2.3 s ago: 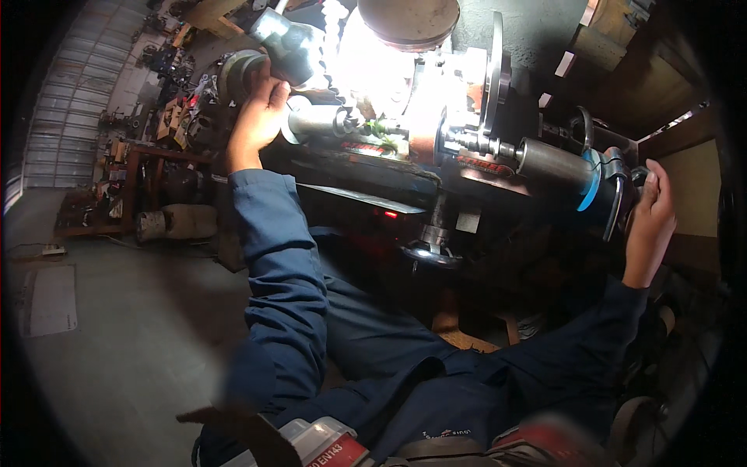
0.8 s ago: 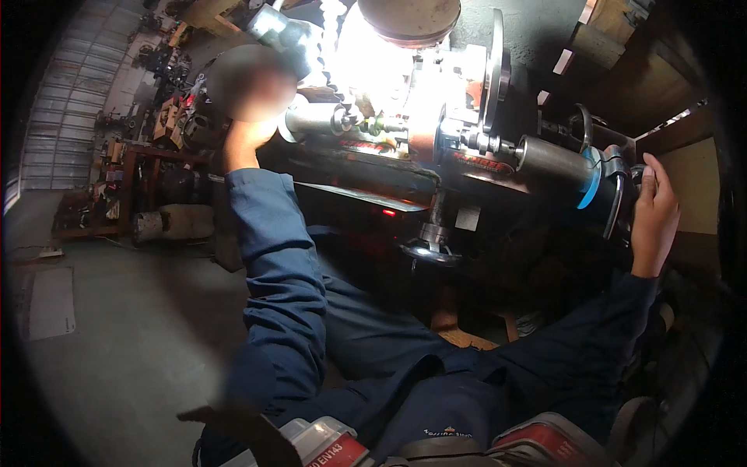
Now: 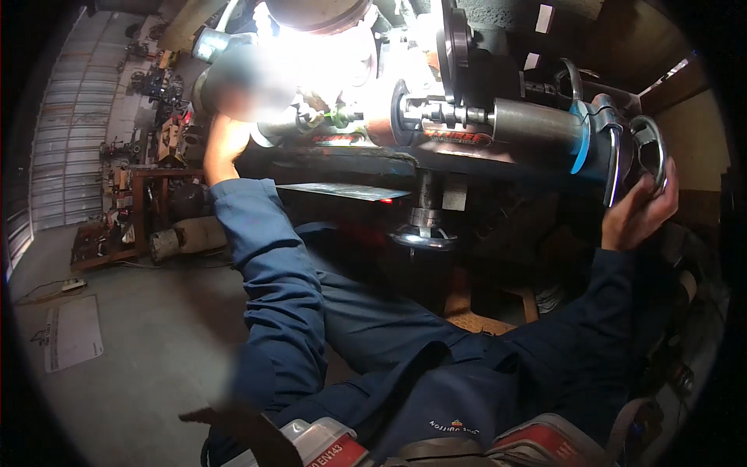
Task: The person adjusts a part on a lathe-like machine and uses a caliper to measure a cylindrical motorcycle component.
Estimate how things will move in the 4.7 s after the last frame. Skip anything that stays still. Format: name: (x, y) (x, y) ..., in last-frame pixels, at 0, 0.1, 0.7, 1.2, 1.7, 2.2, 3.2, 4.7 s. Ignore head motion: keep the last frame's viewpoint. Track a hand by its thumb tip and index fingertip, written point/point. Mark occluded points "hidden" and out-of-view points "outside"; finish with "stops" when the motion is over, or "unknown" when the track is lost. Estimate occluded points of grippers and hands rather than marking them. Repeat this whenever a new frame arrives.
chrome spoked spindle handwheel: (645, 155) (644, 155) (639, 139) (644, 143) stops
left hand: (248, 95)/(246, 89) (245, 96)/(243, 89) (245, 97)/(241, 87) (249, 93)/(247, 81) (246, 97)/(242, 96) (247, 98)/(244, 91) (248, 95)/(248, 92) (243, 102)/(232, 106)
right hand: (648, 172)/(670, 158) (625, 177)/(660, 175) (651, 128)/(651, 110) (657, 138)/(657, 117) (660, 152)/(667, 132) (646, 113)/(646, 106) (661, 159)/(668, 135) (646, 147)/(668, 130)

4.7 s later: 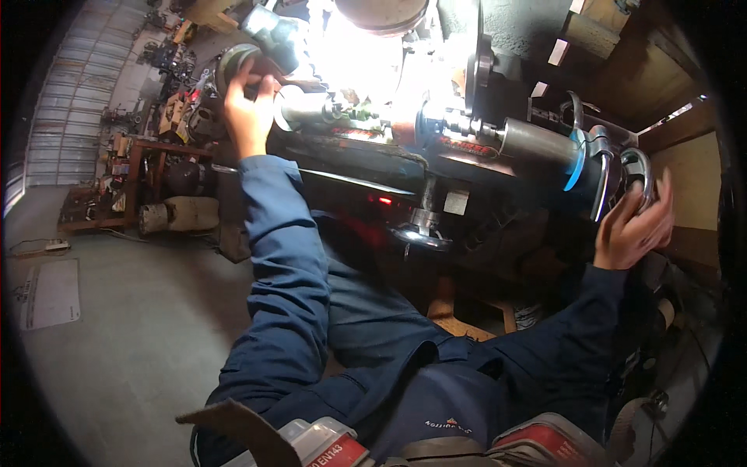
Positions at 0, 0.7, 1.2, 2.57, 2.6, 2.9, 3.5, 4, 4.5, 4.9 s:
curved metal lever handle: (259, 82) (256, 100) (257, 100) (254, 103) (253, 104) (256, 101) (258, 101) (258, 101) (257, 103) (261, 97)
left hand: (275, 78)/(262, 80) (271, 86)/(269, 89) (269, 86)/(266, 90) (264, 91)/(262, 94) (265, 90)/(263, 94) (270, 85)/(266, 90) (273, 85)/(271, 88) (272, 85)/(268, 90) (270, 85)/(266, 90) (278, 80)/(271, 84)
right hand: (639, 179)/(661, 168) (650, 181)/(658, 160) (652, 182)/(655, 164) (648, 168)/(647, 152) (649, 172)/(648, 154) (638, 198)/(657, 191) (654, 183)/(659, 163) (650, 157)/(650, 146) (651, 160)/(654, 149) (641, 209)/(662, 201)

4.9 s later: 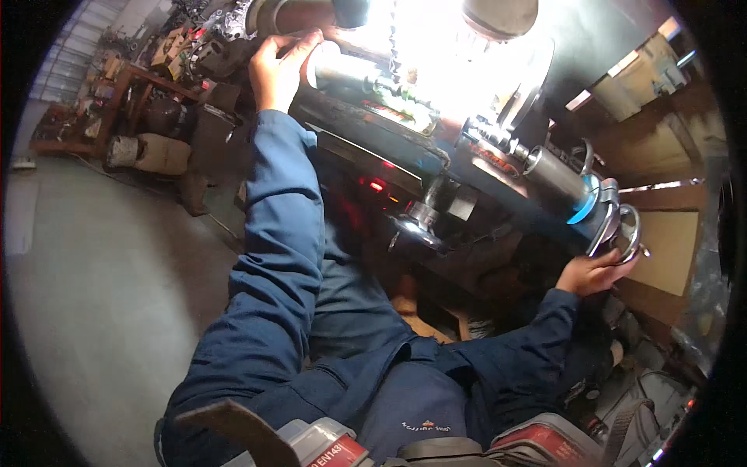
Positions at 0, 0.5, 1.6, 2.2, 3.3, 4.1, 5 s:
left hand: (313, 36)/(302, 38) (320, 37)/(303, 40) (429, 245)/(417, 209) (422, 248)/(425, 216) (416, 242)/(420, 212) (402, 232)/(413, 215) (294, 32)/(293, 20)
right hand: (619, 251)/(637, 249) (631, 205)/(640, 196) (587, 248)/(603, 235) (584, 239)/(609, 235) (633, 231)/(647, 218) (588, 233)/(620, 245) (633, 203)/(635, 196)

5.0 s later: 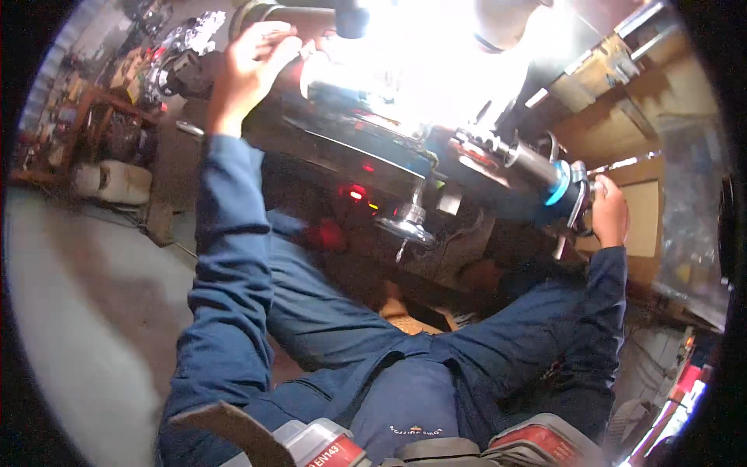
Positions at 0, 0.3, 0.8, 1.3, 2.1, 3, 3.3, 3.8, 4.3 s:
chrome spoked spindle handwheel: (589, 204) (593, 208) (604, 223) (604, 222) (599, 218) (604, 222) (603, 211) (604, 216) (599, 221)
curved metal lever handle: (280, 49) (295, 58) (304, 52) hidden hidden (305, 49) (295, 50) hidden hidden
left hand: (296, 40)/(291, 28) (313, 53)/(300, 47) (317, 47)/(298, 41) (308, 46)/(296, 46) (309, 45)/(301, 46) (312, 48)/(298, 46) (299, 54)/(282, 54) (315, 45)/(301, 48) (310, 43)/(300, 46)
right hand: (599, 182)/(599, 176) (590, 179)/(585, 190) (602, 181)/(598, 192) (593, 244)/(595, 232) (572, 232)/(587, 218) (592, 181)/(583, 190) (590, 170)/(582, 178) (609, 192)/(602, 188) (580, 238)/(583, 233)

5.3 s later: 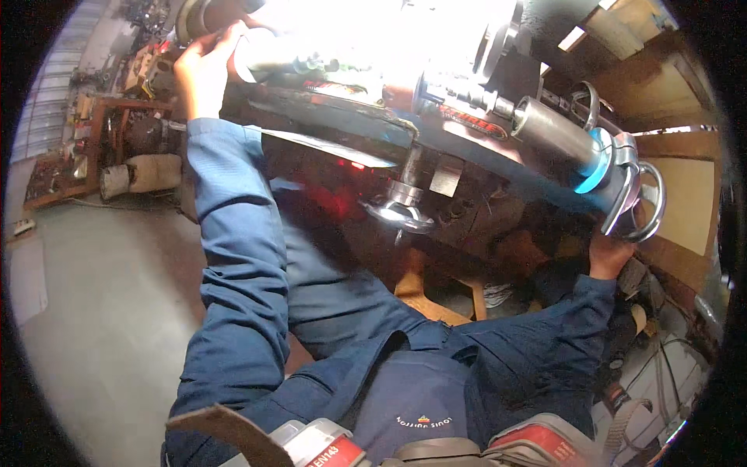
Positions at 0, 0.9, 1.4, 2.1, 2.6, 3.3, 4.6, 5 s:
curved metal lever handle: (214, 44) (212, 43) (212, 45) (220, 43) (218, 48) (217, 47) (226, 40) (230, 36)
left hand: (235, 28)/(227, 32) (233, 30)/(228, 32) (232, 32)/(224, 35) (240, 28)/(235, 29) (241, 31)/(237, 33) (240, 29)/(235, 33) (247, 25)/(238, 30) (250, 23)/(241, 29)
right hand: (603, 212)/(626, 198) (656, 170)/(656, 157) (645, 161)/(640, 157) (632, 180)/(635, 177) (601, 173)/(591, 174) (636, 158)/(635, 167) (613, 203)/(619, 195) (612, 203)/(623, 198)

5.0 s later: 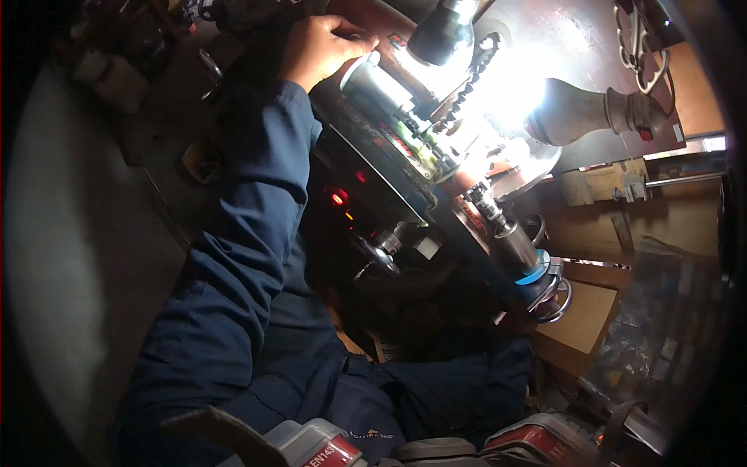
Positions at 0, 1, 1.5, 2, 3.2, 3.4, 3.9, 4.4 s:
chrome spoked spindle handwheel: (552, 300) (554, 294) (557, 315) stops
curved metal lever handle: (348, 33) hidden hidden hidden hidden hidden (328, 57) hidden
dark metal caliper: hidden hidden hidden hidden (513, 415) (505, 428) (584, 366) (588, 333)
left hand: (375, 41)/(358, 35) (344, 30)/(342, 27) (307, 7)/(310, 2) (302, 1)/(304, 2) (307, 15)/(310, 15) (323, 35)/(330, 28) (352, 56)/(348, 43) (351, 58)/(352, 45)
right hand: (520, 299)/(528, 298) (521, 306)/(546, 289) (470, 401)/(476, 399) (474, 413)/(480, 411) (512, 425)/(499, 431) (509, 429)/(490, 432) (578, 381)/(554, 372) (570, 350)/(532, 352)

